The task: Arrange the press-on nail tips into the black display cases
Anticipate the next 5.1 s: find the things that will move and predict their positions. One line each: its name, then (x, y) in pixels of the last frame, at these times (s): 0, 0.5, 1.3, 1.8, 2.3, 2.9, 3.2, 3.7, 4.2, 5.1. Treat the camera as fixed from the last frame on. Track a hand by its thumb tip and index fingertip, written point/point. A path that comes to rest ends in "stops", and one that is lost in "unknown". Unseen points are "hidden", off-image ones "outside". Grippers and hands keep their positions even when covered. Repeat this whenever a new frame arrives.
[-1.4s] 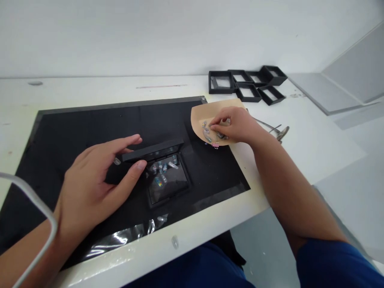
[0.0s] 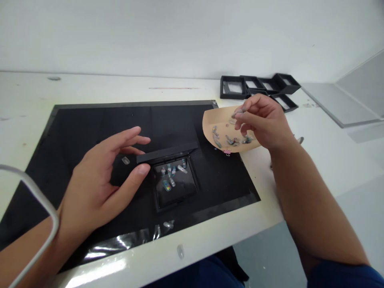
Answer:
black hinged display case: (173, 178) (173, 178) (173, 175) (174, 168) (171, 163) (172, 163) (173, 163) (174, 164) (174, 163) (176, 165)
iridescent blue press-on nail tip: (238, 112) (239, 114) (249, 145) (225, 161) (182, 168) (199, 162) (189, 165) (188, 163) (191, 162) (181, 165)
left hand: (143, 163)/(140, 125) (142, 163)/(143, 131) (148, 161)/(141, 130) (149, 163)/(145, 166) (154, 164)/(144, 168) (152, 165)/(155, 149) (154, 166)/(157, 151) (155, 165)/(157, 154) (157, 166)/(154, 160) (156, 167)/(153, 162)
right hand: (234, 116)/(245, 112) (237, 113)/(245, 111) (259, 141)/(253, 149) (232, 155)/(229, 159) (186, 170)/(188, 174) (196, 153)/(201, 163) (187, 163)/(193, 165) (191, 160)/(193, 163) (192, 162)/(197, 162) (183, 168)/(188, 173)

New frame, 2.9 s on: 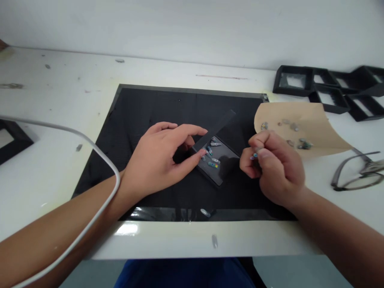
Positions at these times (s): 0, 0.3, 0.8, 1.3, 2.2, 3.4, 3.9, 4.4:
iridescent blue press-on nail tip: (254, 156) (237, 158) (231, 156) (232, 155) (223, 156) (216, 164) stops
left hand: (200, 150)/(204, 134) (201, 151)/(205, 137) (201, 150)/(203, 140) (203, 152)/(199, 145) (201, 153)/(198, 147) (201, 145)/(196, 141) (200, 144)/(196, 143) (202, 146)/(198, 139)
right hand: (250, 146)/(255, 158) (234, 155)/(241, 158) (233, 153)/(236, 157) (234, 156)/(238, 156) (225, 159)/(228, 166) (224, 171)/(217, 166) (224, 172)/(214, 161) (226, 172)/(218, 166)

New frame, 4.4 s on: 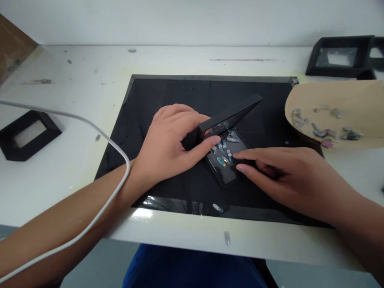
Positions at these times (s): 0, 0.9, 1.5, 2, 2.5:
left hand: (216, 137)/(212, 130) (209, 136)/(212, 131) (210, 136)/(210, 134) (213, 138)/(216, 116) (211, 137)/(213, 124)
right hand: (242, 166)/(233, 160) (242, 153)/(234, 145) (238, 152)/(230, 140) (235, 153)/(233, 131) (234, 153)/(231, 132)

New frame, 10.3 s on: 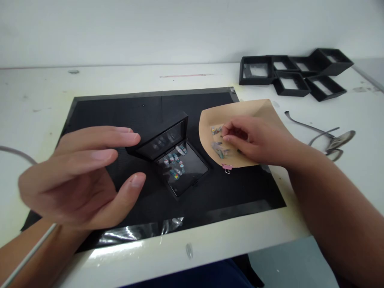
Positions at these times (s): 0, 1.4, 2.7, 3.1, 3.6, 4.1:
pink decorated press-on nail tip: (223, 131) (243, 115) (219, 189) (217, 188) (219, 189) (242, 182)
left hand: (147, 173)/(104, 148) (155, 168)/(143, 166) (150, 163)/(147, 151) (148, 164)/(148, 154) (152, 164)/(150, 153) (152, 164)/(150, 156)
right hand: (225, 138)/(227, 140) (239, 114)/(246, 119) (220, 186)/(224, 185) (214, 182)/(221, 189) (216, 180)/(220, 187) (246, 176)/(243, 176)

